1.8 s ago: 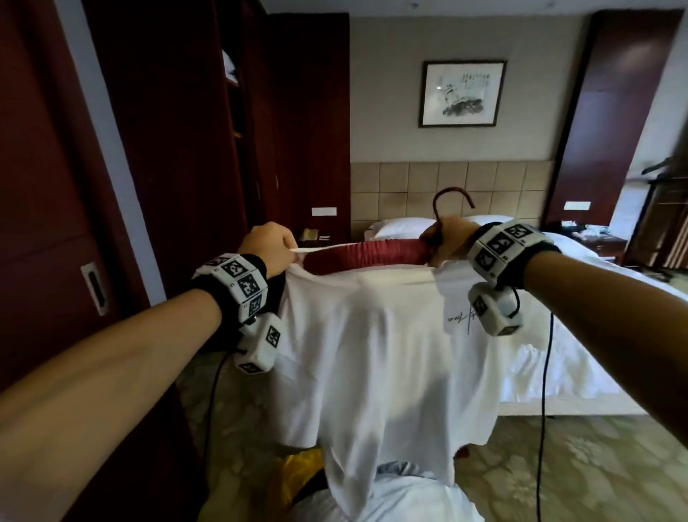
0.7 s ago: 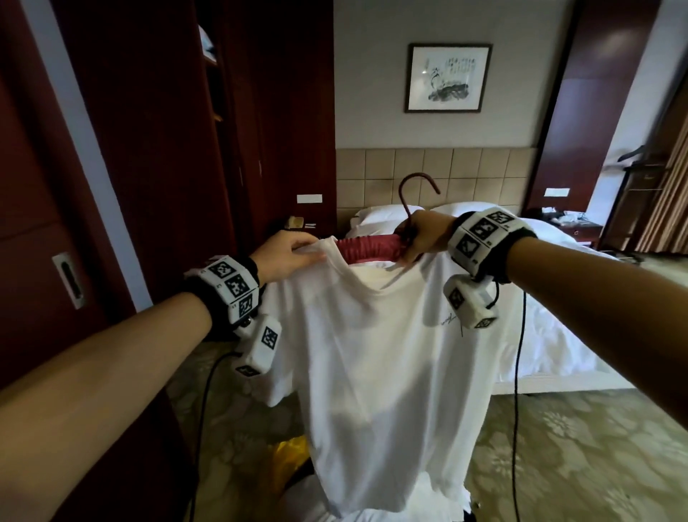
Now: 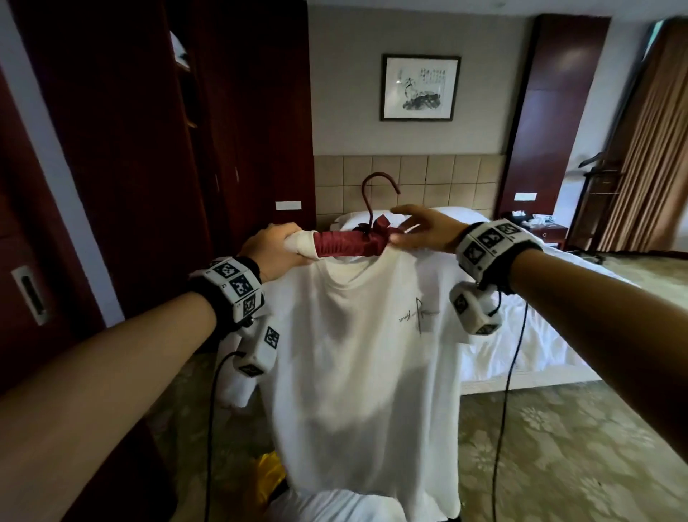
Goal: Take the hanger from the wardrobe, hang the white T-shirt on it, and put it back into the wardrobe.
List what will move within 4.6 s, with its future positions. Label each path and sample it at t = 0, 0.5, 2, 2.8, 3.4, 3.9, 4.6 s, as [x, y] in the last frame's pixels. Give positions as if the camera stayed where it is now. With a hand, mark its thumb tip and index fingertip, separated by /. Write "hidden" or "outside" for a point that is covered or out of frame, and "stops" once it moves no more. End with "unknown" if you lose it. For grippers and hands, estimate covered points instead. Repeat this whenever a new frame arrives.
white T-shirt with black logo: [360, 371] [359, 356] [395, 352] [400, 371] [386, 369] [372, 360] [379, 363]
red padded hanger: [365, 241] [366, 240] [383, 226] [391, 248] [395, 234] [389, 233] [368, 225]
left hand: [314, 260]/[304, 241] [313, 268]/[309, 248] [327, 253]/[327, 229] [347, 267]/[347, 243] [281, 275]/[277, 261] [262, 278]/[264, 264] [365, 243]/[355, 221]
right hand: [391, 239]/[389, 214] [449, 226]/[449, 230] [545, 249]/[535, 247] [391, 264]/[393, 231] [395, 242]/[401, 216] [390, 242]/[395, 216] [371, 231]/[373, 207]

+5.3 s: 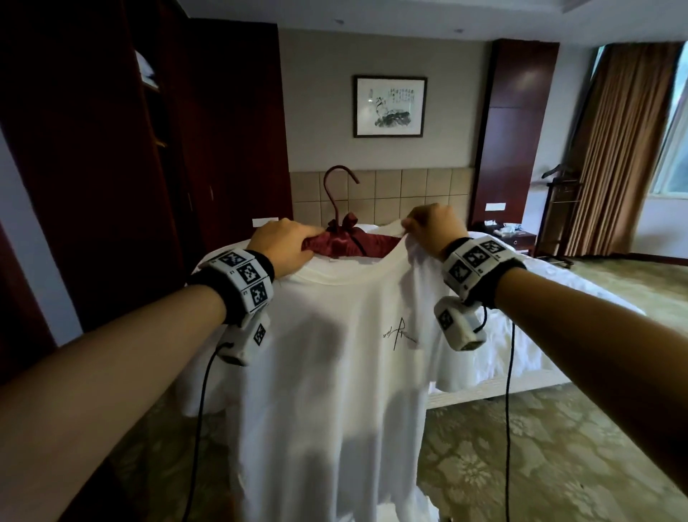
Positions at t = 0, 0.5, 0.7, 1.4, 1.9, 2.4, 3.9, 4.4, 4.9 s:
white T-shirt with black logo: [328, 377] [337, 364] [334, 361] [358, 368] [344, 388] [312, 447] hidden hidden hidden
red padded hanger: [344, 241] [332, 225] [330, 223] [328, 216] [345, 249] [294, 298] hidden hidden hidden
left hand: [315, 244]/[329, 230] [306, 233]/[313, 216] [305, 232]/[312, 217] [297, 226]/[305, 207] [318, 258]/[323, 237] [180, 324]/[186, 315] unknown
right hand: [405, 218]/[407, 228] [445, 238]/[435, 251] [447, 259]/[439, 259] [475, 218]/[468, 218] [422, 279]/[419, 243] [341, 315]/[330, 295] unknown

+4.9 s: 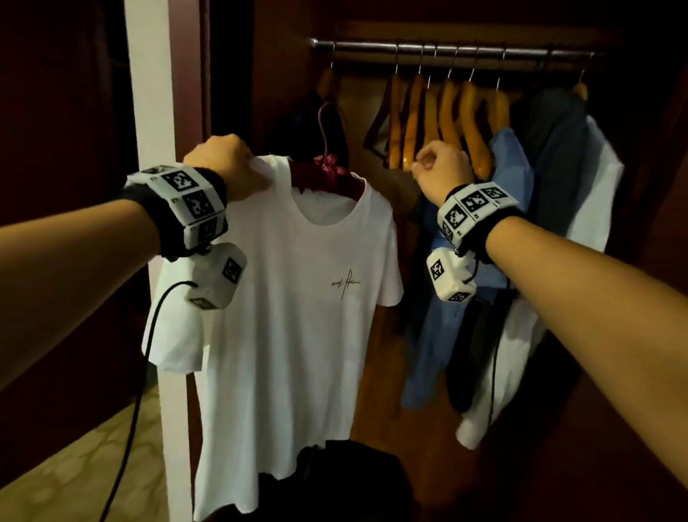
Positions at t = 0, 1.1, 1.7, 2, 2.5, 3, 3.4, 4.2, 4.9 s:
white T-shirt with black logo: [285, 323] [295, 205] [276, 198] [267, 201] [274, 206] [270, 201] [255, 206] [255, 206] hidden
red padded hanger: [326, 178] [344, 88] [337, 98] [340, 98] [342, 93] [338, 89] [334, 80] hidden hidden
wooden hanger: hidden hidden [381, 104] [382, 102] [385, 99] [388, 100] [390, 84] [398, 86] hidden
left hand: [272, 175]/[253, 172] [309, 54]/[308, 58] [322, 75]/[318, 79] [318, 86]/[317, 93] [324, 97]/[323, 97] [320, 99]/[320, 94] [331, 102]/[333, 106] [406, 129]/[400, 85] unknown
right hand: [416, 164]/[416, 161] [384, 154]/[390, 143] [397, 145]/[404, 125] [395, 148]/[409, 131] [398, 147]/[411, 133] [401, 152]/[416, 141] [401, 138]/[418, 129] [454, 149]/[456, 143] unknown

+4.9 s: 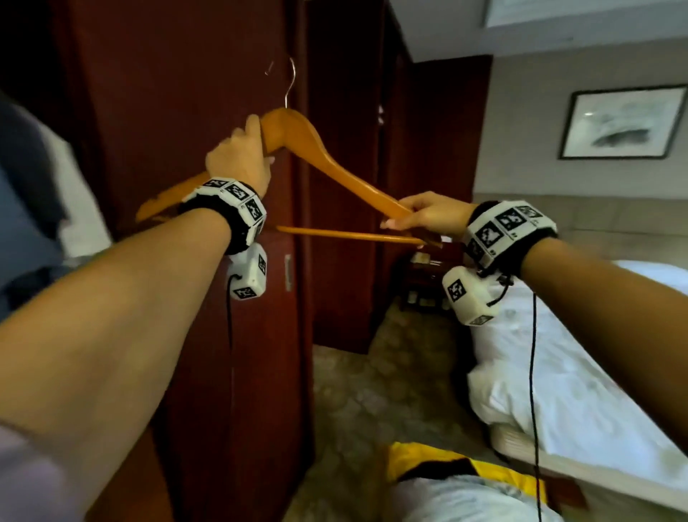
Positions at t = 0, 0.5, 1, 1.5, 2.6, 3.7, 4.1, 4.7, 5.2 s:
wooden hanger: [292, 138] [512, 234] [605, 347] [614, 473] outside [600, 205] [644, 105] [635, 176] [596, 214]
plain white T-shirt: [473, 505] [473, 505] [473, 505] [473, 505] outside [564, 309] [581, 275] [548, 256] [536, 242]
left hand: [272, 159]/[252, 125] [493, 242]/[493, 216] [548, 334]/[548, 319] [535, 450]/[532, 439] [475, 518]/[472, 510] [582, 227]/[577, 221] [581, 229]/[573, 221] [577, 168]/[580, 167] [544, 149]/[553, 148]
right hand: [384, 225]/[382, 227] [515, 278]/[522, 279] [615, 390]/[622, 390] [617, 508]/[632, 521] outside [584, 246]/[597, 251] [617, 158]/[629, 161] [609, 209]/[608, 217] [587, 255]/[586, 249]

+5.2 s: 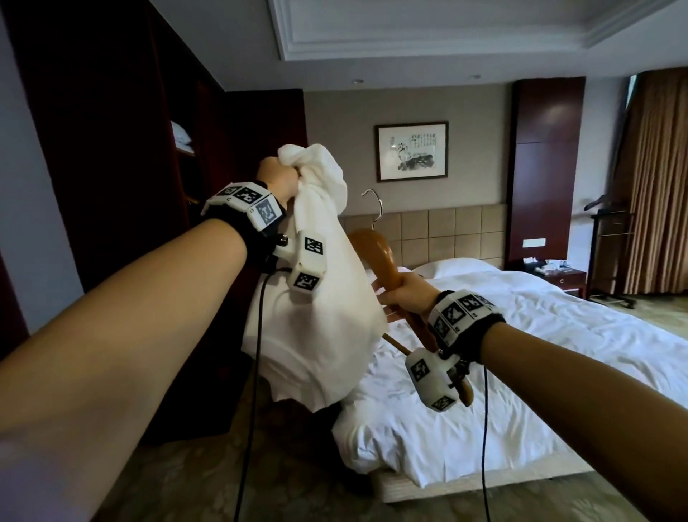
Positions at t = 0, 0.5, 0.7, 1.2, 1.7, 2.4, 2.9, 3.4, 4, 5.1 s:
wooden hanger: [372, 249] [360, 229] [359, 250] [356, 203] [363, 158] [473, 225] [426, 238] [388, 179] [360, 191] [442, 184]
plain white T-shirt: [317, 296] [308, 294] [295, 297] [319, 353] [420, 411] [442, 409] [408, 396] [373, 419] [386, 426] [416, 425]
left hand: [293, 172]/[297, 169] [272, 192]/[277, 189] [280, 185]/[286, 175] [259, 239]/[261, 234] [390, 278]/[376, 263] [422, 249]/[419, 245] [376, 229]/[344, 226] [314, 252]/[295, 252] [351, 254]/[354, 254] [359, 249]/[389, 245]
right hand: [375, 302]/[371, 295] [361, 277]/[365, 276] [353, 293]/[354, 297] [360, 255]/[364, 249] [370, 223]/[370, 218] [459, 270]/[455, 269] [417, 285]/[420, 279] [388, 248]/[386, 242] [366, 254]/[370, 246] [427, 230]/[429, 228]

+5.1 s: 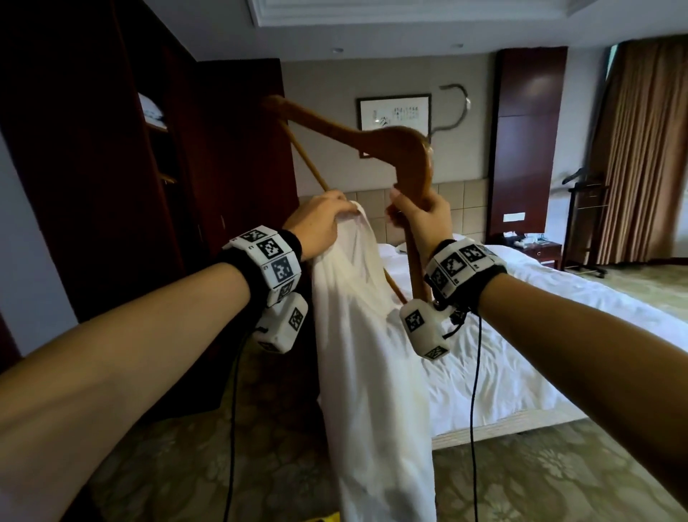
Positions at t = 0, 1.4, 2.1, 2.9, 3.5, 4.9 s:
wooden hanger: [404, 151] [444, 132] [373, 169] [389, 199] [354, 232] [344, 205]
plain white T-shirt: [374, 371] [354, 376] [332, 338] [341, 359] [350, 378] [342, 371]
left hand: [327, 217]/[357, 212] [317, 264]/[343, 259] [263, 178]/[280, 167] [231, 250]/[240, 247] [271, 243]/[277, 241] [284, 256]/[284, 246]
right hand: [391, 196]/[394, 194] [446, 138]/[432, 155] [366, 173]/[368, 179] [385, 209]/[391, 195] [347, 245]/[354, 229] [424, 242]/[423, 244]

